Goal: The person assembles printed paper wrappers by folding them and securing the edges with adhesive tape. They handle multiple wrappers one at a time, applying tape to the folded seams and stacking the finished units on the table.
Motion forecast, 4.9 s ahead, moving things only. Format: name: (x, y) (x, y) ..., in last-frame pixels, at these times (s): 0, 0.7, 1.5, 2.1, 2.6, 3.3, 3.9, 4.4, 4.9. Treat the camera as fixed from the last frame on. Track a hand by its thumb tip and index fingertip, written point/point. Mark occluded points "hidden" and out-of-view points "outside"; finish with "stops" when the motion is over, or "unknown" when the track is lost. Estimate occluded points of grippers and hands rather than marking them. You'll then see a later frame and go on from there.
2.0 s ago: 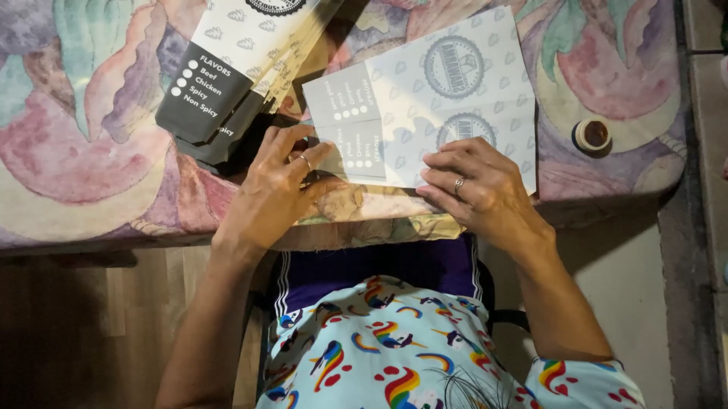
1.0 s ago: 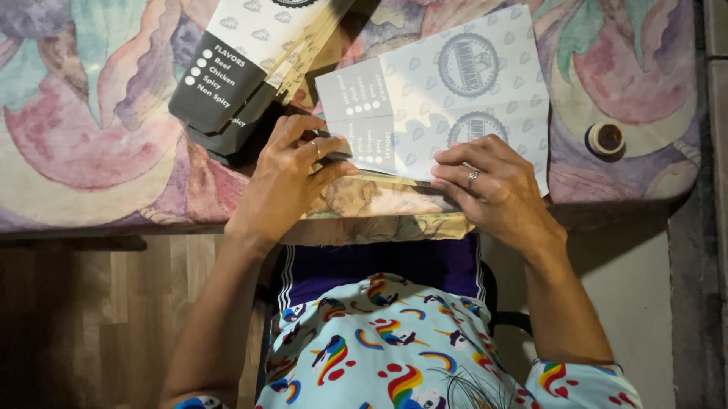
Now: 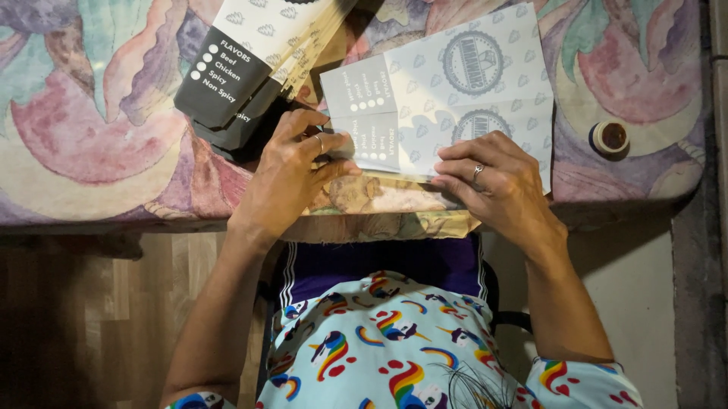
left hand: (353, 170)/(347, 143) (347, 159)/(345, 153) (346, 160)/(341, 162) (347, 166)/(339, 160) (341, 148)/(334, 156) (339, 147)/(331, 154) (338, 149)/(341, 155) (372, 190)/(387, 158) (405, 223)/(410, 165)
right hand: (429, 178)/(437, 168) (430, 167)/(433, 167) (399, 170)/(404, 170) (399, 164)/(402, 170) (400, 165)/(409, 171) (405, 164)/(404, 158) (411, 163)/(408, 157) (429, 165)/(438, 167) (443, 170)/(446, 162)

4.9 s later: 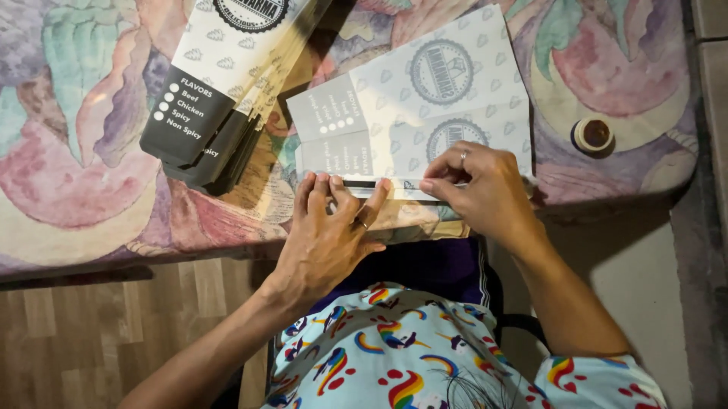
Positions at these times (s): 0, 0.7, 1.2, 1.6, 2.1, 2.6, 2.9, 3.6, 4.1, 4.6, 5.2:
left hand: (388, 240)/(386, 184) (378, 242)/(421, 176) (369, 196)/(449, 183) (372, 196)/(454, 186) (374, 194)/(454, 185) (372, 194)/(452, 184) (370, 192)/(452, 184) (377, 197)/(453, 183) (371, 195)/(453, 183) (357, 211)/(439, 176) (358, 200)/(430, 183)
right hand: (422, 185)/(423, 177) (457, 184)/(463, 180) (474, 186)/(484, 187) (480, 186)/(488, 183) (494, 183)/(507, 181) (501, 181)/(515, 181) (520, 182)/(531, 175) (486, 178)/(492, 176) (530, 157)/(527, 164) (459, 211)/(463, 193) (584, 141)/(592, 122)

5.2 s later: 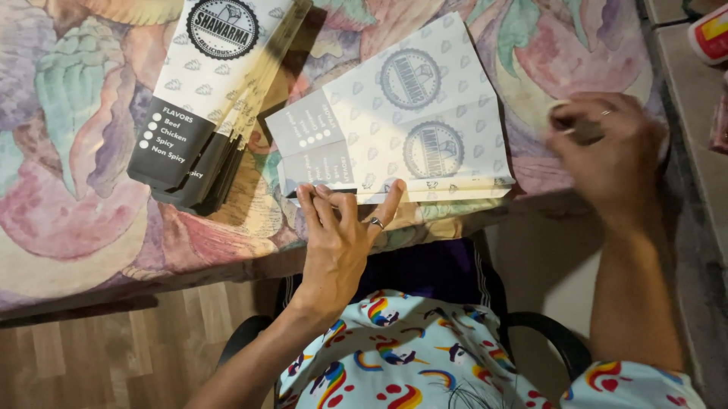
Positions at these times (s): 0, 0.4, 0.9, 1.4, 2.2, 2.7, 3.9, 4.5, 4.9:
small round cream tape roll: (565, 119) (436, 188) (412, 197) (422, 199) (445, 195) (495, 182) (441, 191) (420, 193) (366, 192)
left hand: (339, 209)/(403, 186) (340, 206)/(399, 183) (352, 211)/(396, 182) (338, 208)/(400, 184) (336, 206)/(398, 186) (339, 208)/(397, 183) (338, 212)/(398, 178) (349, 213)/(380, 183) (369, 221)/(347, 186)
right hand: (550, 132)/(554, 113) (433, 206)/(425, 181) (407, 215)/(401, 191) (421, 213)/(414, 196) (441, 204)/(434, 182) (488, 191)/(486, 169) (426, 201)/(423, 185) (410, 205)/(408, 185) (359, 203)/(354, 182)

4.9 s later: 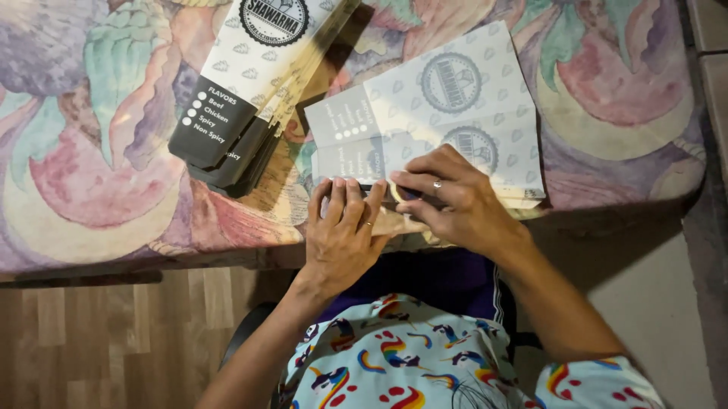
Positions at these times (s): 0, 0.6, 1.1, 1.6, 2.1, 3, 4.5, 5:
small round cream tape roll: (406, 190) (378, 189) (407, 197) (328, 180) (316, 179) (394, 189) (349, 180) (296, 180)
left hand: (398, 220)/(382, 183) (408, 229)/(388, 176) (421, 202)/(418, 191) (338, 183)/(327, 168) (330, 186)/(317, 171) (411, 202)/(405, 187) (356, 188)/(351, 174) (311, 185)/(296, 168)
right hand: (394, 201)/(392, 179) (396, 210)/(410, 174) (431, 205)/(435, 189) (440, 202)/(435, 191) stops

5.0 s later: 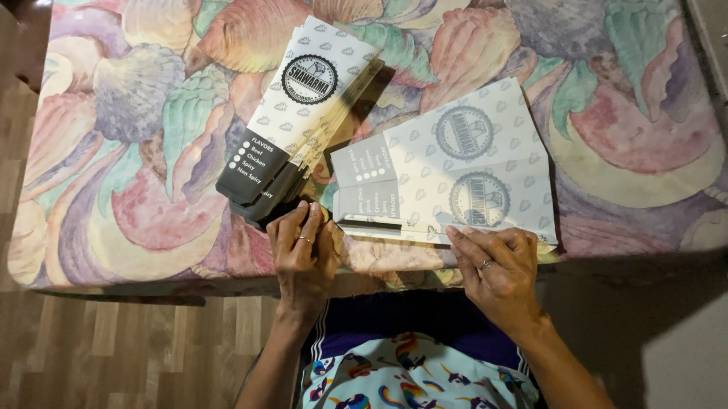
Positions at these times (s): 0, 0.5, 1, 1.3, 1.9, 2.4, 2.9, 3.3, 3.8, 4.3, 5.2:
small round cream tape roll: (316, 216) (315, 214) (316, 215) (316, 214) (318, 216) (348, 214) (310, 221) (264, 256) (238, 241) stops
left hand: (332, 221)/(319, 205) (331, 222)/(319, 204) (332, 222)/(320, 204) (332, 222)/(321, 205) (333, 225)/(319, 206) (361, 223)/(356, 207) (319, 229)/(311, 210) (277, 251)/(267, 244) (384, 245)/(386, 231) (417, 251)/(405, 221) (419, 254)/(406, 224)
right hand: (453, 241)/(447, 232) (453, 240)/(447, 231) (454, 241)/(446, 231) (453, 241)/(446, 232) (454, 240)/(447, 230) (454, 242)/(448, 233) (454, 244)/(446, 234) (455, 244)/(449, 237) (454, 242)/(448, 233) (519, 254)/(525, 237) (469, 233)/(468, 229)

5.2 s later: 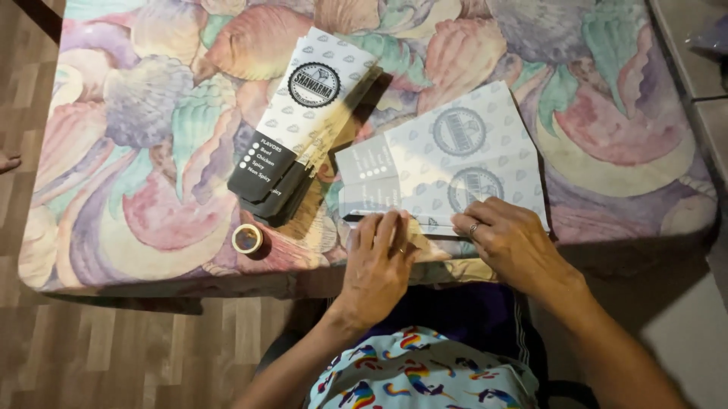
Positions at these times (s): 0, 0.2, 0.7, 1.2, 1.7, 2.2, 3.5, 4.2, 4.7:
printed paper wrapper with folded edge: (444, 167) (443, 166) (443, 168) (442, 164) (442, 164) (524, 75) (455, 173) stops
left hand: (421, 246)/(407, 218) (435, 256)/(427, 231) (435, 259)/(426, 231) (434, 258)/(425, 232) (437, 262)/(429, 233) (437, 262)/(430, 227) (434, 236)/(423, 197) (438, 245)/(426, 200) (447, 243)/(427, 200)
right hand: (466, 224)/(465, 222) (465, 228)/(462, 228) (462, 227)/(468, 233) (454, 222)/(463, 223) (464, 231)/(445, 220) (589, 188)/(590, 208) (447, 94)/(455, 101) (449, 102)/(446, 101) (446, 109)/(447, 105)

